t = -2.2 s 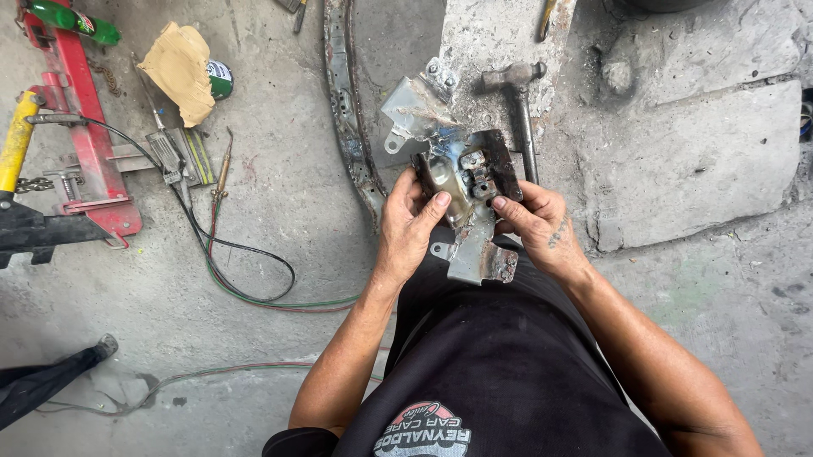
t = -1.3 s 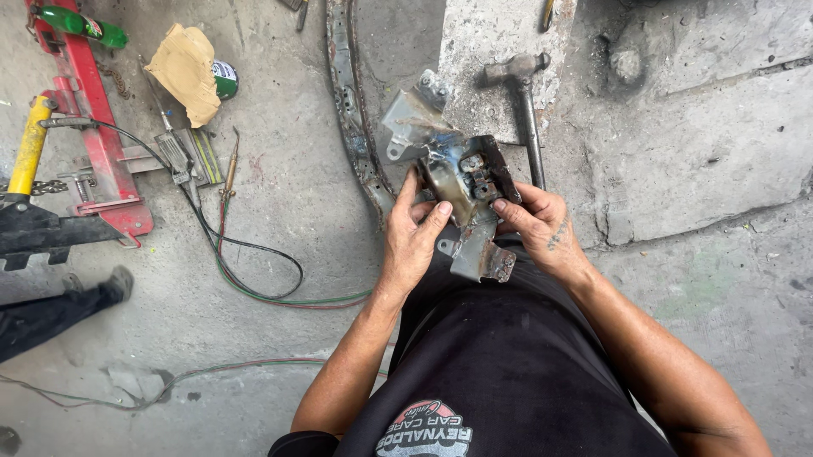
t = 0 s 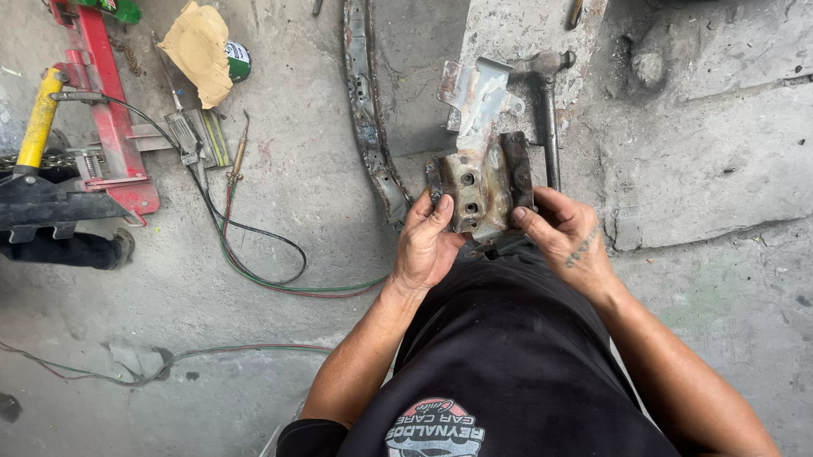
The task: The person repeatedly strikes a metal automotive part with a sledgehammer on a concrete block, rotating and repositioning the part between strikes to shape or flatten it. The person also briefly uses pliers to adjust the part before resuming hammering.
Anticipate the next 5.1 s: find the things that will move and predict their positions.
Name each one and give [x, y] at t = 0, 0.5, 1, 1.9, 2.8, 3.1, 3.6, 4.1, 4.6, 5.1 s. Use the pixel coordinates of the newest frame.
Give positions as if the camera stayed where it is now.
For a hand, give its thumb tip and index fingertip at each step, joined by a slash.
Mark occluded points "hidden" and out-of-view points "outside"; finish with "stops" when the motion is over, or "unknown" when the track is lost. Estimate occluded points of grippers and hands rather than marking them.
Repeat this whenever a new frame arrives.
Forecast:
welded sheet-metal car bracket: [483, 180] [479, 179] [479, 167] [478, 152] [483, 144] [482, 152] [468, 146] [458, 145] [471, 138] [477, 133]
ball-peen hammer with steel handle: [549, 108] [549, 108] [549, 108] [549, 108] [549, 108] [549, 108] [549, 108] [549, 126] [552, 101] [538, 120]
left hand: [445, 196]/[462, 175] [455, 194]/[466, 171] [452, 185]/[462, 174] [442, 159]/[458, 152] [470, 162]/[468, 155] [460, 162]/[455, 152] [457, 154]/[455, 133] [455, 146]/[438, 130] [465, 142]/[447, 128] [468, 141]/[453, 137]
right hand: [517, 212]/[516, 199] [508, 213]/[507, 200] [485, 226]/[497, 181] [466, 222]/[493, 167] [498, 191]/[490, 178] [472, 204]/[465, 200] [496, 193]/[493, 194] [547, 184]/[565, 172] [549, 153]/[542, 156] [555, 170]/[567, 171]

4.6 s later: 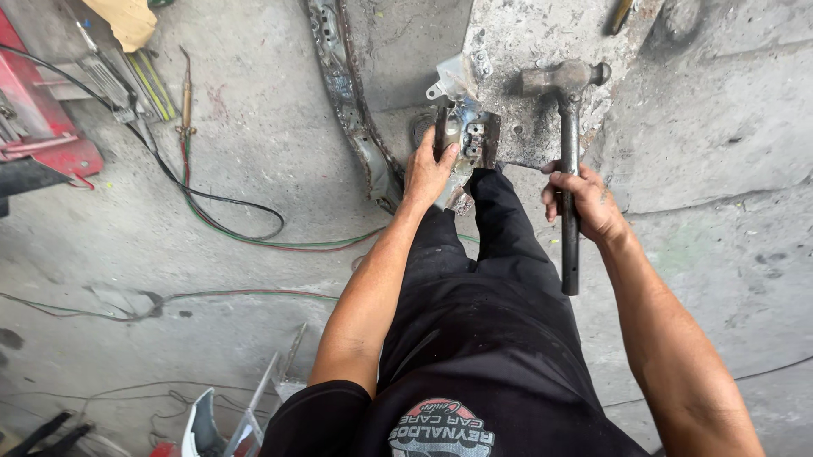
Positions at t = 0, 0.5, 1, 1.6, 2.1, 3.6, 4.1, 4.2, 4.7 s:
welded sheet-metal car bracket: [465, 135] [471, 127] [482, 123] [493, 105] [495, 95] [507, 87] [504, 92] [503, 91] [484, 112]
ball-peen hammer with steel handle: [569, 136] [550, 144] [543, 143] [549, 125] [557, 106] [627, 72] [610, 76] [590, 78] [608, 104]
left hand: [458, 142]/[436, 118] [461, 138]/[443, 128] [470, 138]/[451, 124] [485, 126]/[463, 109] [483, 110]/[462, 91] [485, 109]/[469, 89] [481, 114]/[466, 94] [484, 112]/[467, 93] [474, 133]/[458, 127]
right hand: [555, 174]/[546, 170] [557, 186]/[571, 186] [569, 184]/[581, 181] [593, 159]/[606, 154] [620, 114]/[613, 98] [652, 105]/[666, 102] [645, 94]/[648, 80] [650, 86]/[649, 72] [624, 154]/[622, 144]

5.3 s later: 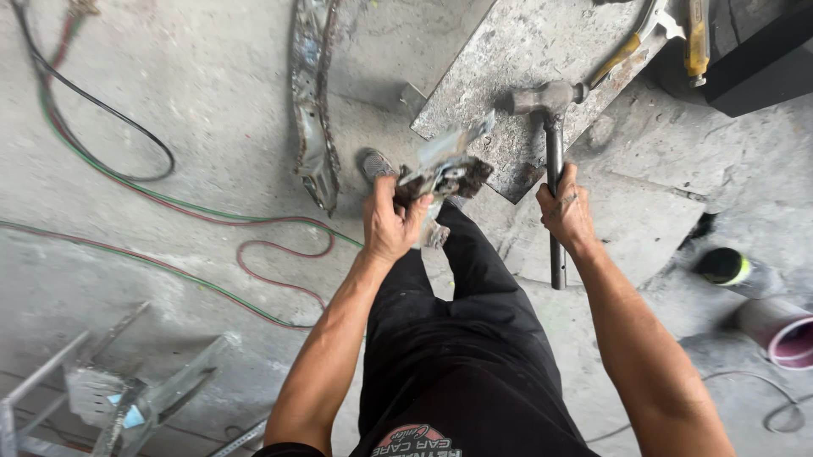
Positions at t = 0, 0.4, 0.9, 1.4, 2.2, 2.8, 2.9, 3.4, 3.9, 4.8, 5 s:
welded sheet-metal car bracket: [445, 175] [449, 208] [475, 266] [494, 247] [482, 240] [472, 224] [468, 216] [479, 197] [448, 163] [432, 122] [430, 116]
ball-peen hammer with steel handle: [554, 146] [533, 137] [561, 159] [561, 159] [561, 159] [561, 159] [561, 159] [561, 159] [561, 159] [500, 152] [465, 154]
left hand: [429, 195]/[404, 181] [431, 221]/[457, 212] [468, 263]/[542, 295] [413, 235]/[450, 234] [436, 246]/[449, 240] [432, 238]/[441, 230] [437, 239]/[446, 230] [454, 229]/[448, 202] [438, 186]/[430, 171] [412, 134]/[397, 123] [415, 134]/[400, 120]
right hand: [543, 185]/[558, 173] [518, 175]/[534, 139] [510, 248]/[528, 166] [533, 231]/[585, 147] [513, 259]/[546, 179] [492, 273]/[519, 226] [471, 288]/[500, 253] [489, 225]/[487, 207] [479, 197]/[482, 182] [485, 208]/[494, 207] [480, 206]/[494, 204]

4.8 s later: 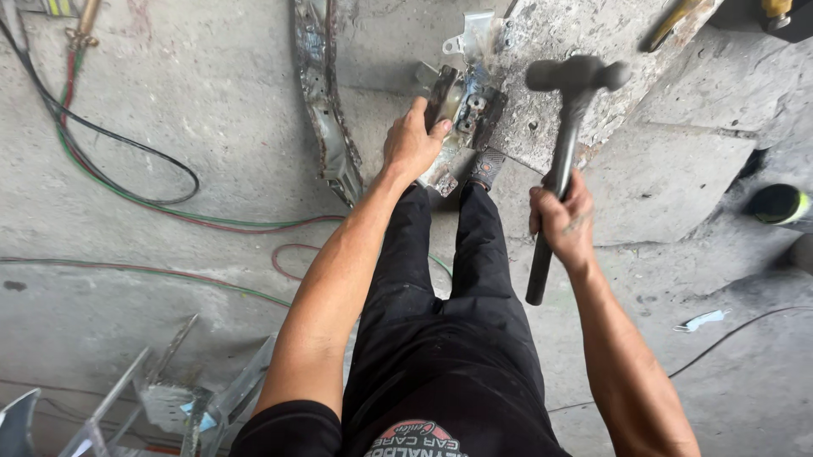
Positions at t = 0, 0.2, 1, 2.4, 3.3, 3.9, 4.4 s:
welded sheet-metal car bracket: [466, 107] [464, 100] [475, 99] [483, 99] [494, 95] [481, 100] [482, 93]
ball-peen hammer with steel handle: [567, 140] [523, 145] [524, 137] [533, 173] [564, 175] [574, 176] [533, 155]
left hand: [447, 123]/[429, 112] [450, 122]/[432, 109] [456, 120]/[442, 111] [461, 107]/[452, 110] [470, 104]/[461, 111] [463, 118]/[455, 122] [467, 117]/[459, 120]
right hand: [537, 191]/[546, 189] [529, 189]/[544, 185] [540, 175]/[556, 179] [544, 216]/[557, 211] [565, 221]/[576, 219] [567, 224]/[581, 218] [549, 203]/[559, 200]

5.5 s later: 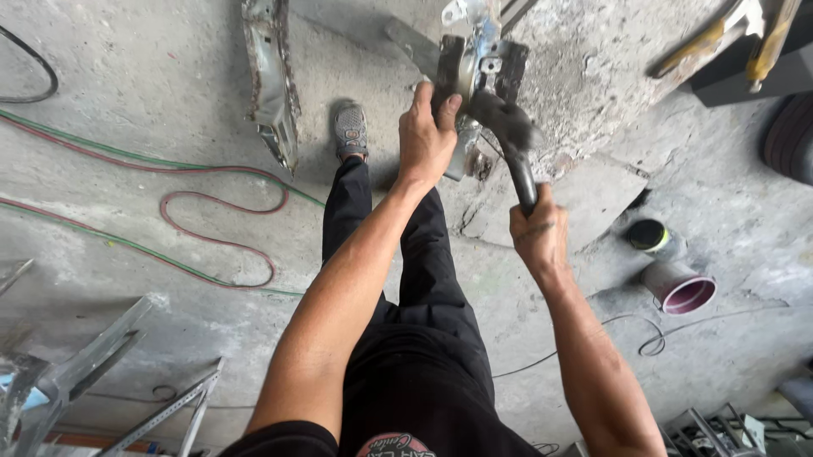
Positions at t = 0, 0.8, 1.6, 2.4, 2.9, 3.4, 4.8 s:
welded sheet-metal car bracket: [480, 71] [478, 75] [465, 73] [526, 256] [506, 292] [534, 382] [503, 281]
ball-peen hammer with steel handle: [517, 159] [543, 174] [574, 121] [646, 203] stops
left hand: [457, 93]/[441, 94] [455, 93]/[443, 95] [457, 99]/[436, 81] [480, 293]/[474, 227] [400, 282]/[492, 328] [477, 417]/[524, 385] [478, 285]/[492, 269]
right hand: [523, 206]/[532, 203] [531, 222]/[541, 222] [559, 163]/[568, 157] [585, 279]/[568, 208] [583, 329]/[565, 247] [629, 393]/[593, 294] [567, 353]/[567, 271]

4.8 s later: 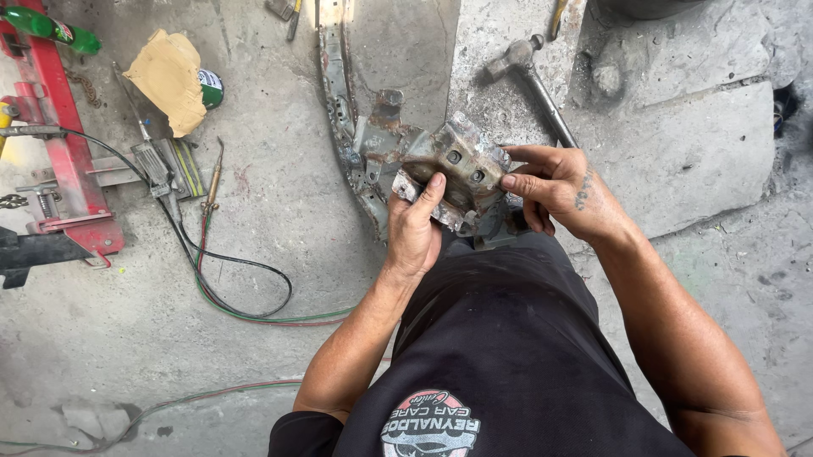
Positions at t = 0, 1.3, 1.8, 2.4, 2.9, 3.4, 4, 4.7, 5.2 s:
welded sheet-metal car bracket: [451, 171] [460, 175] [461, 181] [451, 179] [444, 171] [433, 158] [430, 157] [450, 177] [487, 158]
left hand: [438, 179]/[443, 170] [449, 175]/[452, 164] [451, 189]/[457, 170] [436, 179]/[440, 163] [412, 173]/[430, 158] [409, 176]/[424, 157] [404, 172]/[422, 152] [431, 170]/[438, 158] [467, 181]/[471, 156]
right hand: [503, 180]/[503, 153] [513, 184]/[505, 164] [510, 183]/[501, 167] [514, 199]/[502, 180] [509, 207]/[501, 188] outside/[666, 428] outside/[648, 424] [523, 263]/[537, 178] [519, 192]/[507, 181]

